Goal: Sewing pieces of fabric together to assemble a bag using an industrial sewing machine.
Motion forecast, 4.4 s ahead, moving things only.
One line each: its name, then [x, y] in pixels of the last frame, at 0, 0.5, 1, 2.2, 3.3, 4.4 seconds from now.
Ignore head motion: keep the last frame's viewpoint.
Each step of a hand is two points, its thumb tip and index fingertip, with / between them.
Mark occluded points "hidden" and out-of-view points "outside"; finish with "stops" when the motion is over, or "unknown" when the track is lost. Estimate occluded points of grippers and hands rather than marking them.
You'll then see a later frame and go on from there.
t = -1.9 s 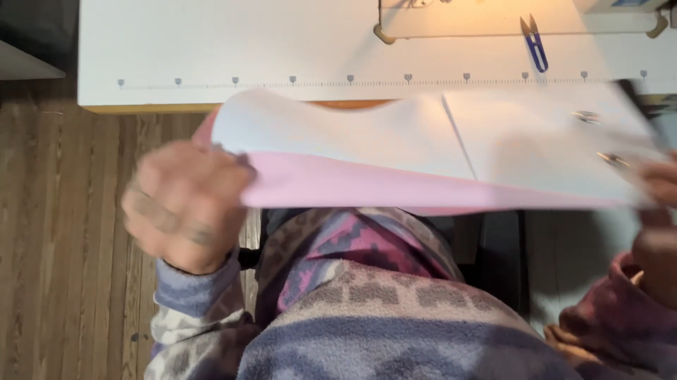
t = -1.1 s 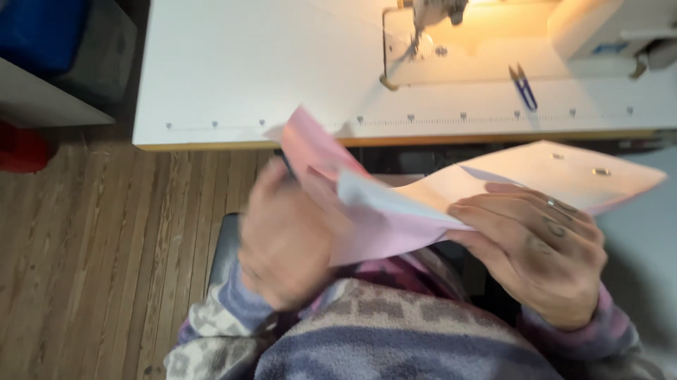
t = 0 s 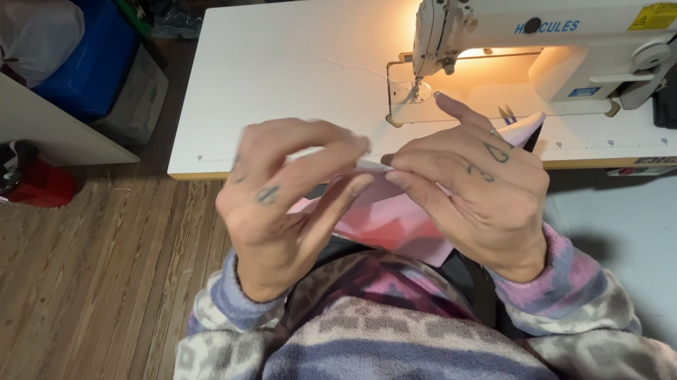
pink and white fabric bag with printed logos: [397, 206] [352, 191] [312, 151] [324, 143] [310, 161] [302, 150]
left hand: [373, 173]/[352, 143] [253, 105]/[251, 108] unknown
right hand: [390, 171]/[401, 157] [407, 162]/[425, 151] [375, 144]/[385, 121] [402, 173]/[412, 153] [406, 194]/[413, 179] [560, 111]/[578, 95]

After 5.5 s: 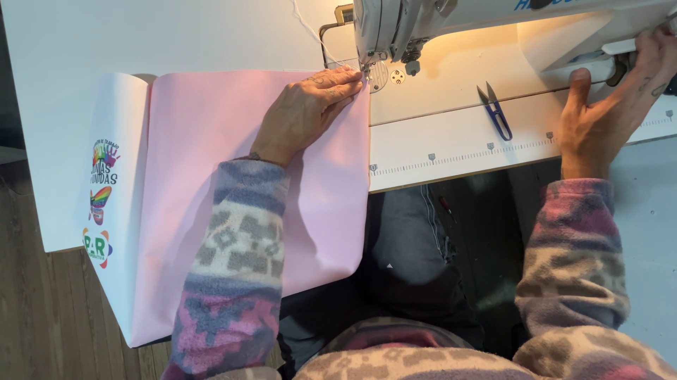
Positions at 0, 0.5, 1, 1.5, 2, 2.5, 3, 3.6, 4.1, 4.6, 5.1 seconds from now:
pink and white fabric bag with printed logos: [233, 195] [235, 195] [245, 196] [245, 201] [250, 199] [255, 204] [251, 191] [253, 191] [252, 192] [248, 194] [257, 191]
sewing machine reverse lever: [626, 46] [628, 44] [597, 70] [600, 61] [629, 61] stops
left hand: [353, 93]/[359, 82] [353, 93]/[359, 83] [354, 87]/[359, 75] [354, 96]/[359, 84] [352, 93]/[355, 82] [351, 93]/[353, 76] [346, 134]/[364, 118] [351, 135]/[370, 118] [347, 136]/[370, 120] [345, 138]/[366, 125] [347, 138]/[367, 127]
right hand: [584, 85]/[635, 44] [584, 85]/[634, 43] [610, 94]/[605, 72] [611, 90]/[607, 67] [497, 170]/[486, 174] [399, 247]/[387, 258] [374, 275]/[390, 290] [361, 299]/[378, 300] [383, 292]/[374, 301] [382, 196]/[377, 218] [379, 191]/[386, 203]

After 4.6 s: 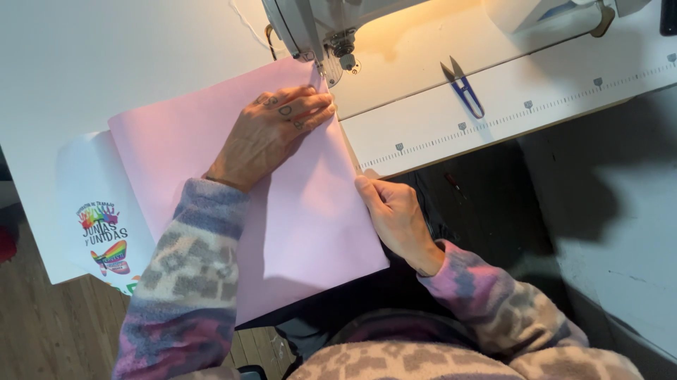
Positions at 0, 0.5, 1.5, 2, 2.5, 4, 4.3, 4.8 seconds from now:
left hand: [312, 126]/[330, 109] [313, 126]/[331, 110] [314, 126]/[330, 105] [318, 122]/[325, 102] [317, 120]/[325, 102] [283, 79]/[264, 67] [277, 59]/[263, 27] [317, 107]/[318, 68]
right hand: [361, 179]/[362, 203] [354, 175]/[365, 186] [372, 130]/[346, 122] [369, 135]/[345, 124] [370, 134]/[344, 122] [370, 132]/[341, 120] [368, 133]/[336, 118] [365, 137]/[338, 127]

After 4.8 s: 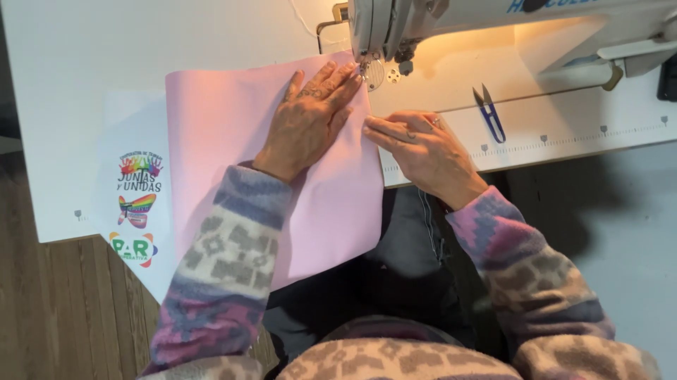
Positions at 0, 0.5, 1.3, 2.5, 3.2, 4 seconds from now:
pink and white fabric bag with printed logos: [249, 174] [247, 171] [246, 167] [255, 123] [253, 124] [269, 132]
left hand: [348, 108]/[356, 72] [345, 107]/[356, 69] [345, 92]/[352, 59] [340, 177]/[351, 133] [312, 164]/[332, 133] [357, 122]/[374, 106]
right hand: [390, 143]/[367, 129] [388, 143]/[366, 130] [391, 145]/[367, 131] [396, 195]/[387, 180] [377, 206]/[372, 220] [366, 217]/[381, 235]

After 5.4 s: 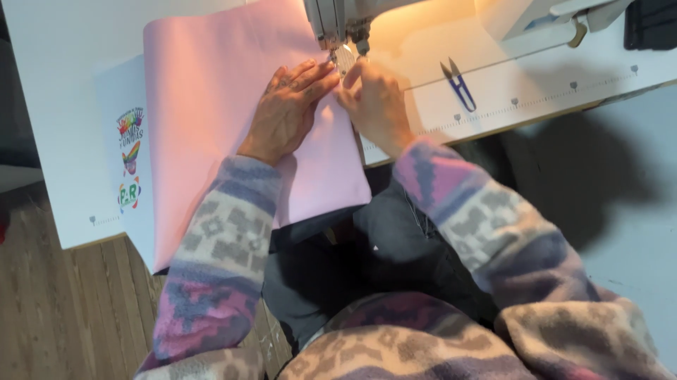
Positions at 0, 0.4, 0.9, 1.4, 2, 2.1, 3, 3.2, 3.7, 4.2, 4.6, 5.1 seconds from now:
pink and white fabric bag with printed logos: [233, 127] [234, 130] [231, 135] [229, 138] [228, 137] [227, 135] [232, 135] [230, 141] [233, 142] [232, 141] [224, 149] [228, 134]
left hand: [317, 99]/[334, 78] [314, 99]/[328, 77] [312, 102]/[321, 69] [309, 106]/[320, 71] [303, 96]/[319, 67] [302, 95]/[319, 66] [307, 92]/[320, 62] [304, 92]/[318, 64] [307, 91]/[323, 62] [305, 94]/[316, 66] [347, 197]/[346, 158] [332, 176]/[328, 160]
right hand: [339, 94]/[350, 86] [345, 126]/[343, 106] [345, 126]/[343, 106] [342, 125]/[338, 106] [341, 123]/[337, 107] [341, 123]/[337, 107] [343, 120]/[338, 105] [342, 124]/[336, 107] [345, 120]/[338, 107] [353, 138]/[348, 126] [373, 193]/[368, 189] [377, 191]/[368, 185]

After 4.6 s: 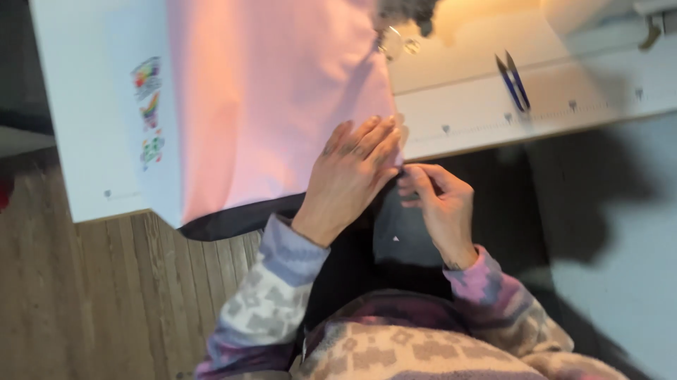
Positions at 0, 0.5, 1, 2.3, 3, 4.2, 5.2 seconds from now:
pink and white fabric bag with printed logos: [264, 106] [278, 88] [277, 90] [272, 78] [251, 86] [243, 82] [240, 66]
left hand: [389, 169]/[395, 128] [379, 145]/[378, 128] [377, 165]/[382, 144] [359, 94]/[378, 78] [354, 94]/[370, 67] [350, 75]/[364, 52] [340, 48]/[357, 27]
right hand: [415, 167]/[407, 163] [423, 165]/[412, 159] [390, 132]/[375, 136] [389, 143]/[385, 120] [385, 154]/[391, 124] [382, 137]/[387, 111] [373, 115]/[379, 88]

